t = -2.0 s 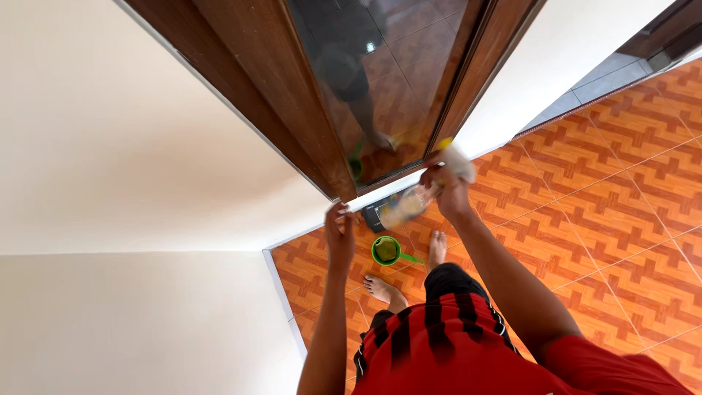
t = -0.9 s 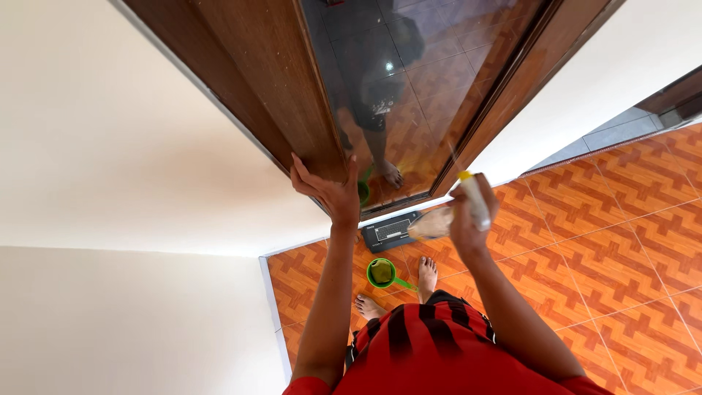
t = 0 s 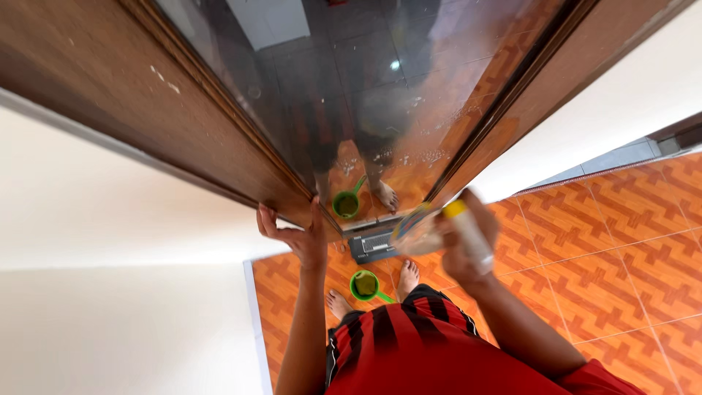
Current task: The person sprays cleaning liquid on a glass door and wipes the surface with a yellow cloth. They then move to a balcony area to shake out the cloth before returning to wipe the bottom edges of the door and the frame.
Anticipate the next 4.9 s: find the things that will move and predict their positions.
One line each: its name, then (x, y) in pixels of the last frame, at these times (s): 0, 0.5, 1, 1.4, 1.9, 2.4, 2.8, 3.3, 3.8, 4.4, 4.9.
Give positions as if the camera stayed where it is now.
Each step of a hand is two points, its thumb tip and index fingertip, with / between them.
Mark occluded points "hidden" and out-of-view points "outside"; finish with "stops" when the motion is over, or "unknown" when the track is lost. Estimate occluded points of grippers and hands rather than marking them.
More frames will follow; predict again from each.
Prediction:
clear spray bottle with yellow nozzle: (441, 233) (425, 233) (481, 224) (423, 235) (462, 170) (401, 173) (493, 185) (511, 203) (424, 245) (414, 253) (360, 256)
left hand: (317, 200)/(262, 209) (320, 202)/(273, 210) (315, 208)/(280, 215) (307, 213)/(287, 222) (279, 171)/(276, 182) (268, 176)/(270, 184) (266, 178)/(275, 187) (361, 212)/(360, 204) (369, 238)/(371, 236) (330, 296)/(326, 297) (332, 290)/(327, 289)
right hand: (450, 214)/(442, 221) (451, 237)/(441, 217) (516, 203)/(509, 198) (433, 225)/(432, 222) (507, 157)/(506, 124) (418, 157)/(422, 161) (566, 169)/(541, 157) (537, 174)/(531, 180) (425, 221)/(426, 220) (407, 237)/(412, 240) (352, 245)/(357, 245)

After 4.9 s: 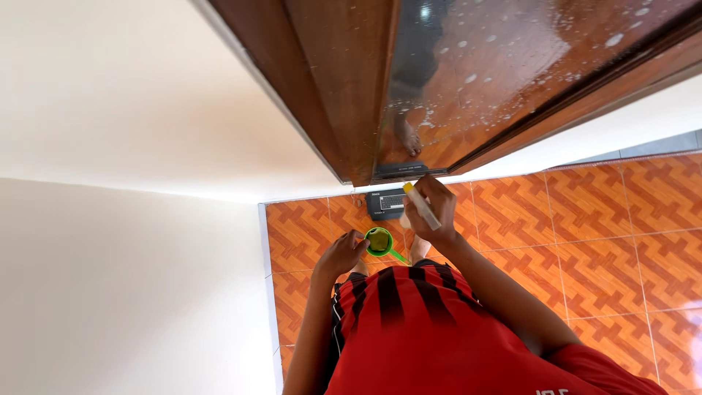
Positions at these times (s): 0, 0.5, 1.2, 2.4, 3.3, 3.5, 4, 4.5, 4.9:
clear spray bottle with yellow nozzle: (417, 210) (436, 210) (413, 222) (398, 246) (352, 230) (357, 231) (360, 237) stops
yellow cloth: (378, 240) (378, 240) (378, 240) (378, 240) (377, 233) (379, 234) (379, 240) (378, 247) (379, 279)
left hand: (366, 240)/(359, 238) (389, 217)/(384, 202) (434, 243)/(432, 213) (408, 260)/(398, 234) (355, 226)/(348, 219) (358, 221)/(351, 215) (367, 220)/(362, 215) (373, 232)/(378, 229) (368, 259)/(389, 254)
right hand: (409, 197)/(414, 197) (437, 196)/(437, 195) (408, 213)/(414, 213) (391, 253)/(394, 227) (376, 243)/(367, 229) (376, 236)/(371, 227) (374, 236)/(370, 228) (378, 248)/(374, 237) (392, 274)/(392, 260)

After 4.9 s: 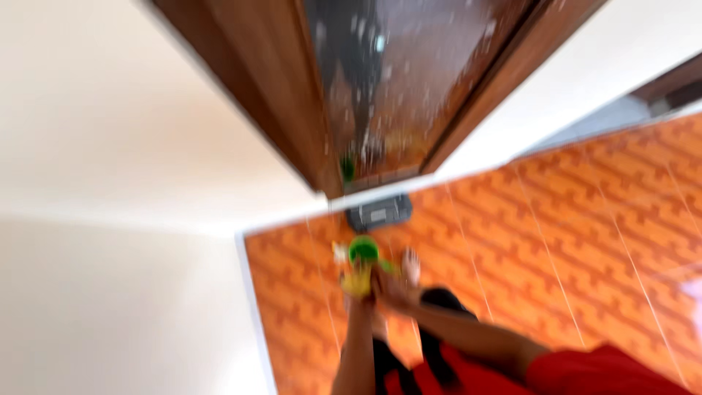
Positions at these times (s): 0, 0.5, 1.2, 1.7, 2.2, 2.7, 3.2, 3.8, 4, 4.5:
yellow cloth: (358, 282) (357, 263) (359, 246) (365, 230) (369, 193) (374, 176) (388, 142) (465, 12) outside (392, 71)
left hand: (344, 263)/(364, 254) (333, 251)/(338, 245) (341, 232)/(358, 233) (344, 217)/(350, 216) (359, 194)/(360, 186) (361, 154)/(362, 157) (372, 130)/(367, 121) (357, 102)/(349, 76) (315, 45)/(303, 17) (319, 58)/(312, 24)
right hand: (369, 272)/(367, 258) (355, 262)/(355, 256) (359, 251)/(362, 247) (361, 235)/(363, 223) (381, 198)/(385, 172) (392, 160)/(382, 152) (407, 169)/(393, 142) (480, 28)/outside outside (382, 63)/(365, 70)

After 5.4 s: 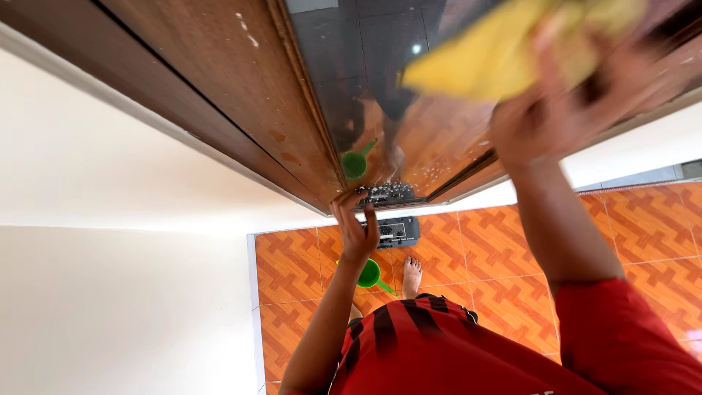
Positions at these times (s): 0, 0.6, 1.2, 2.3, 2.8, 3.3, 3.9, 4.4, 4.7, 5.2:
yellow cloth: (510, 55) (478, 139) (445, 106) (386, 113) outside outside outside outside (442, 146) (458, 113)
left hand: (367, 205)/(364, 194) (382, 198)/(383, 187) (364, 147)/(364, 142) (347, 178)/(337, 172) (352, 166)/(343, 161) (347, 164)/(334, 161) (354, 163)/(345, 157) (357, 165)/(345, 161) (339, 184)/(325, 161) (375, 171)/(366, 164)
right hand: (501, 106)/(511, 76) (482, 129)/(482, 121) (447, 98)/(456, 75) (376, 123)/(371, 107) outside outside outside outside (421, 145)/(426, 144) (472, 124)/(459, 103)

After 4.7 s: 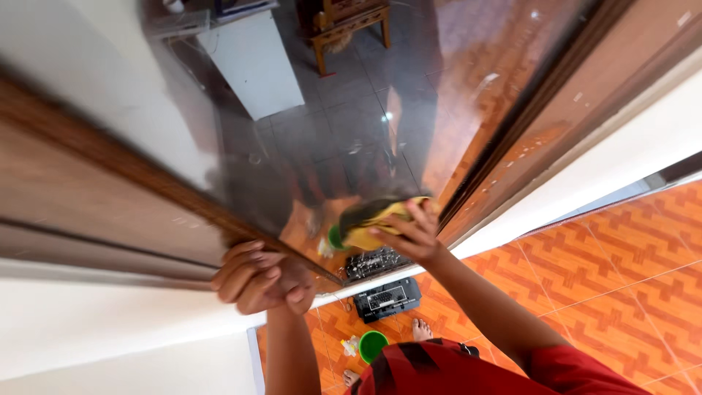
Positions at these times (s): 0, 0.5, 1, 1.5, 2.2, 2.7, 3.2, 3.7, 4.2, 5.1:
yellow cloth: (382, 225) (390, 194) (482, 160) (436, 227) (438, 251) (462, 218) (388, 260) (329, 254) (327, 231) (234, 226)
left hand: (284, 288)/(270, 269) (318, 267)/(309, 262) (420, 218)/(415, 196) (397, 250)/(382, 233) (392, 256)/(378, 245) (395, 246)/(389, 233) (367, 311)/(353, 288) (337, 289)/(330, 272) (315, 303)/(293, 282) (272, 268)/(221, 262)
right hand: (365, 226)/(366, 227) (406, 199)/(387, 187) (501, 158)/(503, 153) (435, 227)/(439, 228) (436, 250)/(450, 237) (457, 220)/(478, 214) (385, 260)/(378, 257) (334, 253)/(330, 249) (333, 232)/(331, 229) (276, 220)/(271, 201)

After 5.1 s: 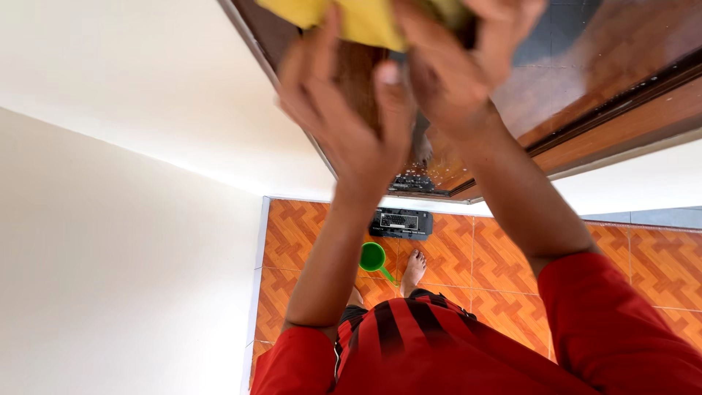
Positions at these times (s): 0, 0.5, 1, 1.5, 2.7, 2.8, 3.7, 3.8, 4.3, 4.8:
yellow cloth: (356, 16) (378, 111) (382, 104) (550, 15) (433, 175) (427, 184) (433, 200) (431, 201) (386, 191) (400, 185)
left hand: (390, 81)/(340, 42) (391, 148)/(380, 146) (388, 140)/(361, 111) (502, 101)/(493, 48) (427, 192)/(422, 176) (426, 197)/(417, 183) (423, 216)/(428, 202) (418, 217)/(425, 202) (383, 214)/(383, 193) (399, 210)/(398, 191)
right hand: (406, 32)/outside (376, 135)/(369, 119) (401, 114)/(394, 117) (537, 52)/(542, 38) (428, 184)/(427, 182) (423, 191)/(420, 187) (424, 206)/(435, 196) (422, 206)/(430, 198) (378, 198)/(387, 194) (397, 190)/(408, 190)

